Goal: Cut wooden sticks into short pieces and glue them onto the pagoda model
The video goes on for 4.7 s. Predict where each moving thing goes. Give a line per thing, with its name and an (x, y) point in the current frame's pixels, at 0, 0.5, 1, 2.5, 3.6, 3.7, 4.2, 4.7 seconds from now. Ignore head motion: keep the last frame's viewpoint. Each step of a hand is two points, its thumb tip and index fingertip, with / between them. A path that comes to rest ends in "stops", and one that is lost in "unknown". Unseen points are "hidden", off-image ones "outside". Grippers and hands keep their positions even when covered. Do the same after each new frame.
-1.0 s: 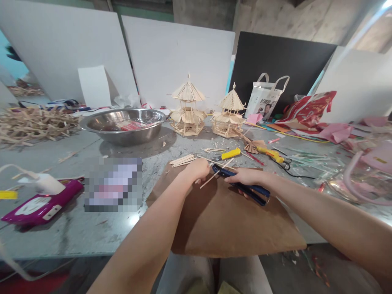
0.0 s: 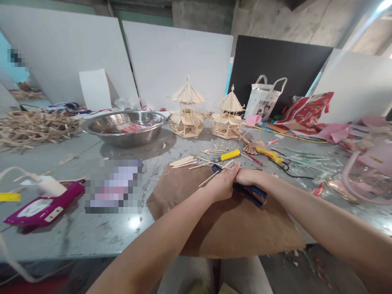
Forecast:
blue-handled cutter: (240, 184) (240, 183) (242, 182) (241, 183) (241, 163) (243, 160) (253, 156) (248, 160)
left hand: (229, 187)/(240, 165) (232, 187)/(242, 166) (234, 189)/(245, 172) (238, 191)/(246, 172) (197, 170)/(197, 169) (197, 169)/(199, 169) (207, 168)/(205, 166) (204, 167)/(203, 167)

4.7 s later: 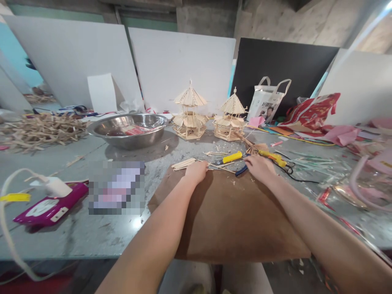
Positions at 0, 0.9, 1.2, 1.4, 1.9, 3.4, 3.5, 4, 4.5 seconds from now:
blue-handled cutter: (251, 163) (259, 166) stops
left hand: (206, 169)/(205, 169) (208, 169)/(206, 171) (208, 169)/(207, 171) (209, 169)/(207, 172) (191, 169)/(193, 169) (225, 168)/(226, 173) (225, 168)/(228, 171) (221, 166)/(222, 167) (222, 167)/(222, 170)
right hand: (247, 162)/(244, 162) (219, 167)/(217, 166) (216, 174)/(213, 171) (214, 174)/(214, 172) (217, 172)/(217, 172) (218, 175)/(215, 178) (219, 176)/(215, 179) (217, 172)/(214, 172) (216, 173)/(214, 173)

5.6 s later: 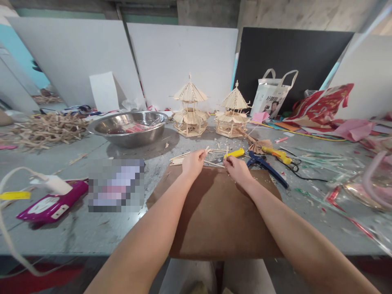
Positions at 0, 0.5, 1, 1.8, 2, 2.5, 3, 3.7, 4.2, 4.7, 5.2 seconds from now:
bunch of long wooden sticks: (213, 164) (212, 163) (210, 151) (216, 152) (217, 153) (220, 153) (222, 152) (222, 152) (226, 150) (228, 148) (217, 158)
short wooden stick: (226, 154) hidden hidden (218, 169) (218, 169) (218, 169) (218, 168) (219, 168) (219, 170) (218, 172) (217, 174)
bunch of short cut stick pieces: (205, 152) (188, 156) (183, 158) stops
left hand: (207, 154)/(207, 156) (187, 162)/(188, 161) (210, 157)/(209, 158) (222, 159)/(221, 162) (222, 161)/(221, 164) (223, 163)/(219, 170) (223, 164)/(217, 172) (224, 165)/(219, 173) (225, 165)/(220, 174) (224, 167)/(223, 173) (224, 170)/(221, 174)
right hand: (224, 162)/(223, 164) (227, 167)/(229, 171) (224, 163)/(223, 165) (216, 173)/(214, 174) (217, 175)/(215, 174) (217, 174)/(214, 173) (218, 173)/(218, 176) (222, 162)/(219, 160) (221, 161)/(221, 162) (222, 158)/(222, 162) (233, 152)/(234, 154)

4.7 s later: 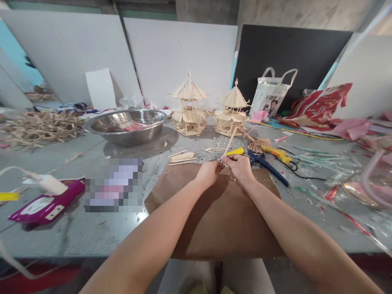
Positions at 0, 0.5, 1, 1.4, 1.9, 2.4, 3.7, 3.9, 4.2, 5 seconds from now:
blue-handled cutter: (263, 163) (263, 163) (253, 161) (255, 157) (236, 158) (241, 158) (247, 147) (250, 150) (254, 153) (244, 156)
bunch of long wooden sticks: (228, 147) (219, 157) (217, 156) (218, 156) (214, 154) (216, 153) (222, 150) (233, 150) (243, 155) (218, 142)
short wooden stick: (217, 171) (217, 173) (216, 173) (215, 174) (209, 175) (211, 173) (221, 170) hidden hidden hidden
left hand: (224, 166)/(223, 173) (224, 169)/(221, 173) (223, 168)/(220, 173) (223, 169)/(219, 174) (215, 171)/(215, 176) (217, 170)/(217, 175) (229, 165)/(226, 169) (235, 169)/(231, 175) (240, 176)/(238, 183) (221, 159)/(221, 162)
right hand: (222, 158)/(221, 161) (233, 151)/(234, 153) (241, 167)/(258, 157) (260, 167)/(259, 150) (245, 170)/(233, 151) (242, 167)/(237, 151) (243, 153)/(253, 148) unknown

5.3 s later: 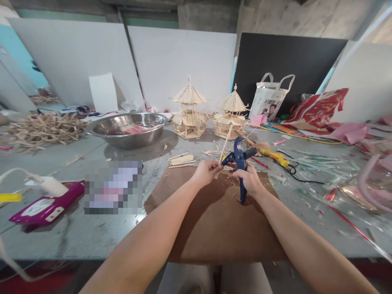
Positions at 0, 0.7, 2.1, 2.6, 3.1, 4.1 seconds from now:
blue-handled cutter: (239, 161) (248, 156) (236, 170) (236, 171) (235, 170) (238, 167)
bunch of long wooden sticks: (224, 149) (221, 156) (228, 165) stops
left hand: (223, 167)/(222, 173) (222, 174)/(220, 179) (222, 183)/(223, 187) (222, 183)/(223, 189) (222, 183)/(224, 189) (228, 179)/(227, 185)
right hand: (234, 173)/(232, 166) (245, 168)/(240, 157) (240, 180)/(227, 169) (241, 180)/(228, 167) (239, 178)/(229, 168) (239, 175)/(236, 172)

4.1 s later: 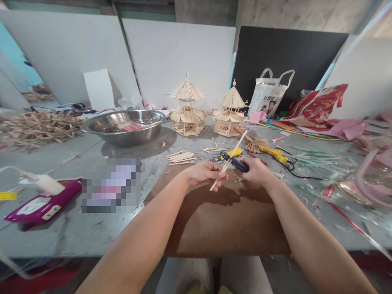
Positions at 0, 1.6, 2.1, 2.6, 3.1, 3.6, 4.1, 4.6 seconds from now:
blue-handled cutter: (237, 163) (243, 153) (242, 178) (243, 185) (244, 187) (247, 187) (245, 188) (241, 183)
bunch of long wooden sticks: (228, 161) (228, 155) (221, 170) (220, 174) stops
short wooden stick: (216, 180) (211, 176) (209, 165) (202, 170) (202, 170) (202, 170) (202, 170) hidden
left hand: (226, 176)/(226, 181) (217, 179)/(214, 180) (204, 168)/(202, 169) (249, 191)/(245, 167) (249, 193)/(244, 167) (253, 201)/(248, 177) (241, 194)/(247, 176) (222, 174)/(209, 166)
right hand: (237, 172)/(234, 169) (237, 158)/(243, 160) (228, 177)/(237, 182) unknown

